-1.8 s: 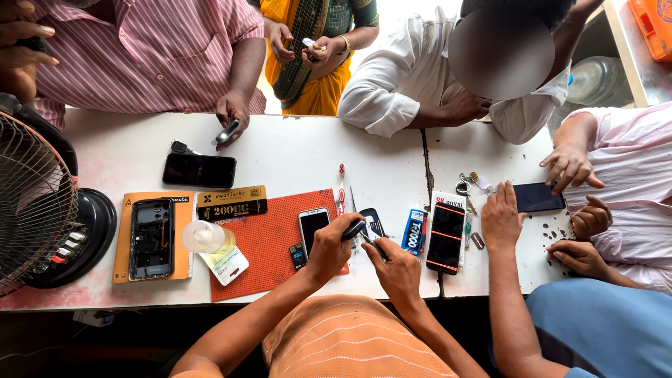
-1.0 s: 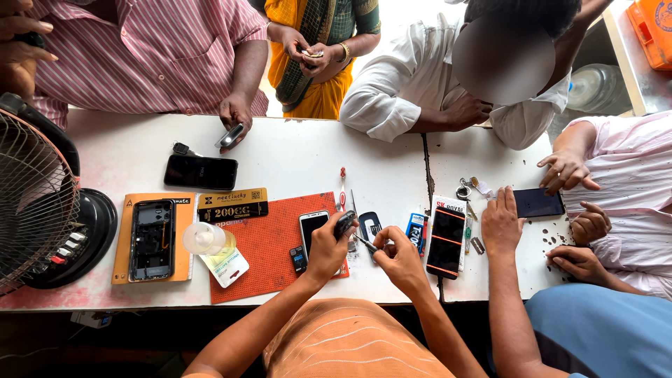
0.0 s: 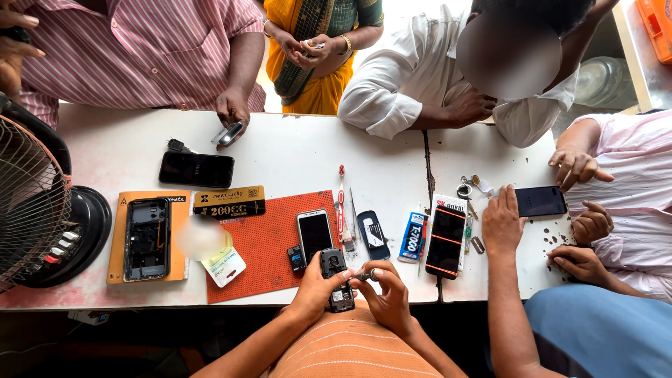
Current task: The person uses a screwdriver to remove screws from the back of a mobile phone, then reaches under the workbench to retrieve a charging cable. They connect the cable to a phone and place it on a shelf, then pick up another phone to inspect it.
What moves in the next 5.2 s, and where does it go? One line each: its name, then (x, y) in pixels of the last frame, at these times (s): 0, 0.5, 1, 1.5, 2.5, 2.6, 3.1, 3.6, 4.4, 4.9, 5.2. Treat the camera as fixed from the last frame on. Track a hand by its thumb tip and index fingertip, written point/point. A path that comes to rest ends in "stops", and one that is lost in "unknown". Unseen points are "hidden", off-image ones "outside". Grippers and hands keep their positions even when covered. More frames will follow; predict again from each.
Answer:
small black phone without back cover: (336, 279) (338, 278) (337, 278) (336, 276) (351, 248) (351, 247) (352, 245) (353, 243) (352, 243) (351, 241) (391, 262)
precision screwdriver: (363, 275) (360, 273) (362, 270) (361, 267) (375, 241) (377, 241) (380, 237) (382, 236) (386, 237) (413, 251) (388, 277)
left hand: (348, 271)/(341, 258) (351, 269)/(342, 255) (349, 269)/(341, 256) (348, 265)/(341, 254) (362, 240)/(355, 227) (363, 238)/(356, 227) (360, 234)/(355, 224) (361, 233)/(356, 221) (360, 234)/(354, 221) (358, 233)/(355, 218) (377, 258)/(398, 246)
right hand: (355, 285)/(375, 270) (357, 282)/(372, 264) (357, 281)/(370, 265) (363, 274)/(373, 261) (382, 246)/(388, 236) (381, 246)/(392, 234) (391, 238)/(399, 227) (392, 244)/(402, 230) (400, 237)/(409, 227) (411, 234)/(416, 217) (391, 251)/(379, 242)

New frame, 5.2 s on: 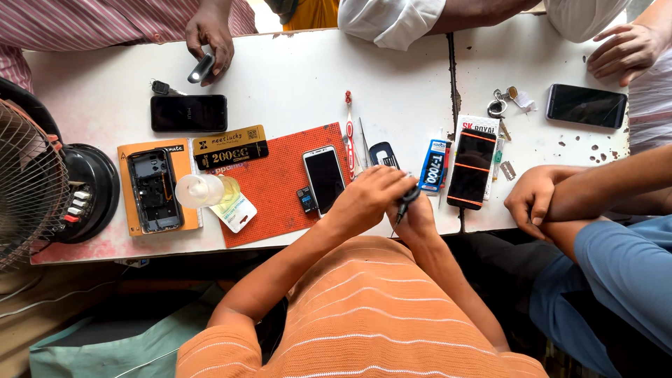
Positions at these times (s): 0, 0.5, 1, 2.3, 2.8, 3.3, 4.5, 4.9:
small black phone without back cover: (405, 195) (349, 163) (354, 190) (364, 234) stops
precision screwdriver: (403, 209) (419, 209) (438, 190) (402, 200) (410, 215) (396, 203) (403, 207) (400, 209)
left hand: (388, 193)/(412, 179) (356, 162)/(350, 144) (348, 197)/(341, 165) (372, 214)/(381, 208) (375, 219)/(383, 213) (369, 218)/(374, 213) stops
right hand: (406, 183)/(393, 174) (410, 199)/(405, 172) (441, 186)/(465, 164) (386, 206)/(424, 201) (397, 216)/(426, 216) (384, 211)/(414, 201) (397, 209)/(422, 200) (393, 212)/(419, 207)

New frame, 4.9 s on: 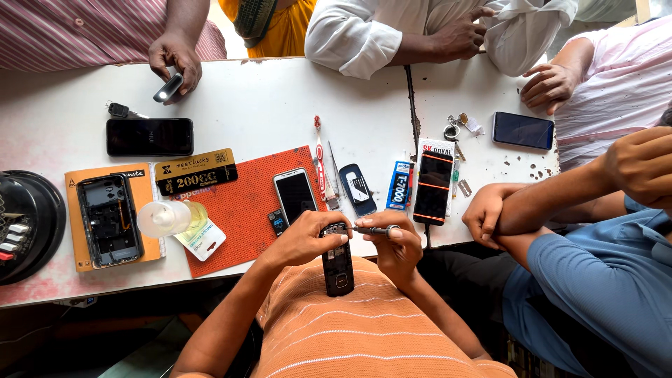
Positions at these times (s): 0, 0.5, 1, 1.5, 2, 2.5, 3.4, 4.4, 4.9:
precision screwdriver: (373, 230) (372, 230) (377, 223) (373, 223) (366, 230) (369, 233) (363, 227) (367, 226) (375, 203)
left hand: (344, 240)/(348, 237) (343, 239)/(348, 235) (344, 237)/(348, 235) (343, 239)/(349, 236) (343, 239)/(345, 237) (339, 240)/(344, 238) (343, 235)/(351, 229) (334, 226)/(343, 219) (328, 225)/(340, 221)
right hand: (366, 233)/(391, 228) (366, 232)/(387, 224) (366, 230)/(395, 215) (360, 237)/(394, 219) (355, 236)/(378, 230) (363, 238)/(379, 230) (367, 239)/(381, 228) (383, 232)/(394, 225) (379, 211)/(382, 194)

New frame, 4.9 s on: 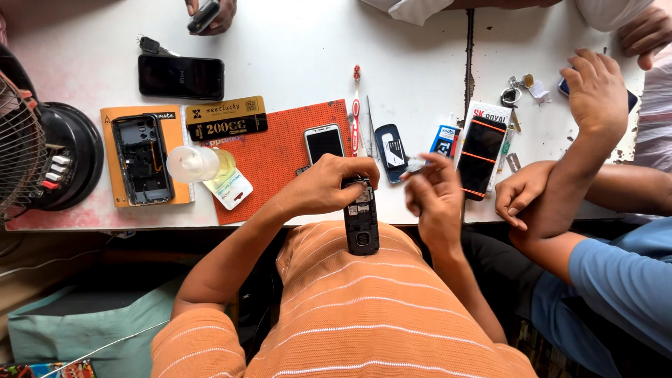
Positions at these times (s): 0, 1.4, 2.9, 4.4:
small black phone without back cover: (360, 217) (399, 199) (380, 219) (357, 197)
precision screwdriver: (412, 168) (428, 204) (418, 196) (398, 193)
left hand: (358, 187)/(371, 184) (404, 180)/(408, 158) (395, 197)/(397, 182) (365, 181)/(365, 165)
right hand: (415, 177)/(420, 159) (412, 206)/(412, 201) (403, 198)/(446, 206) (404, 196)/(405, 181)

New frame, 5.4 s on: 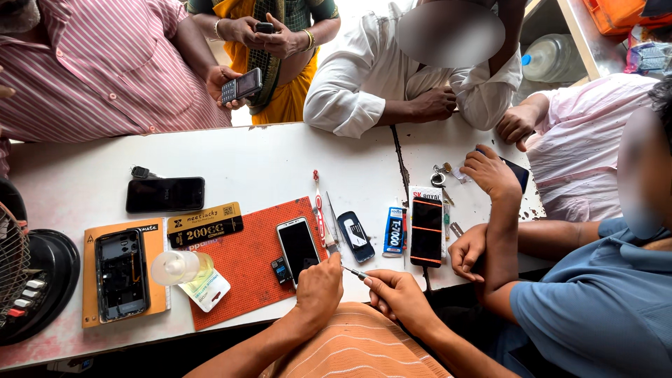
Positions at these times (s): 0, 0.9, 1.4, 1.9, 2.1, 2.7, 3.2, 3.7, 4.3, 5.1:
small black phone without back cover: hidden (337, 245) (341, 266) (344, 289) (353, 301) (359, 319) (359, 315) stops
precision screwdriver: (363, 277) (363, 263) (355, 265) (376, 246) (381, 256) (394, 291) (395, 280) (391, 285) (393, 277) (390, 275)
left hand: (337, 269)/(335, 268) (340, 249)/(335, 238) (340, 257)/(334, 249) (360, 261)/(356, 253) (367, 271)/(366, 264) (370, 286)/(371, 271) (374, 285)/(374, 276) stops
right hand: (367, 280)/(359, 279) (370, 264)/(357, 273) (366, 277)/(361, 260) (377, 249)/(387, 230) (378, 263)/(409, 251) (377, 286)/(385, 277) (381, 283)/(419, 278) (382, 284)/(414, 283) (390, 283)/(416, 273) (396, 275)/(418, 272)

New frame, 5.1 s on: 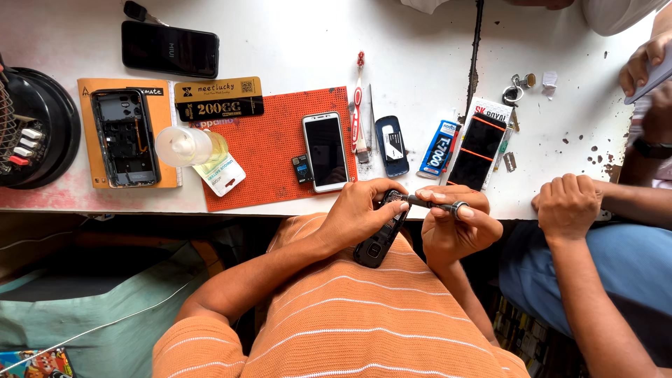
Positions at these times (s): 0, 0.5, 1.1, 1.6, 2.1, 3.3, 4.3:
small black phone without back cover: (381, 229) (382, 228) (383, 226) (383, 227) (383, 226) (385, 223) (382, 190)
precision screwdriver: (432, 204) (429, 202) (432, 203) (432, 200) (434, 195) (439, 188) (473, 142)
left hand: (405, 207)/(404, 197) (407, 204)/(408, 193) (404, 202)/(406, 193) (406, 203)/(407, 193) (405, 202)/(405, 192) (408, 199)/(409, 189) (401, 165)/(406, 157)
right hand: (437, 205)/(467, 208) (436, 211)/(463, 208) (440, 211)/(461, 204) (440, 207)/(466, 200) (436, 200)/(472, 195) (454, 205)/(475, 189) (497, 138)/(511, 123)

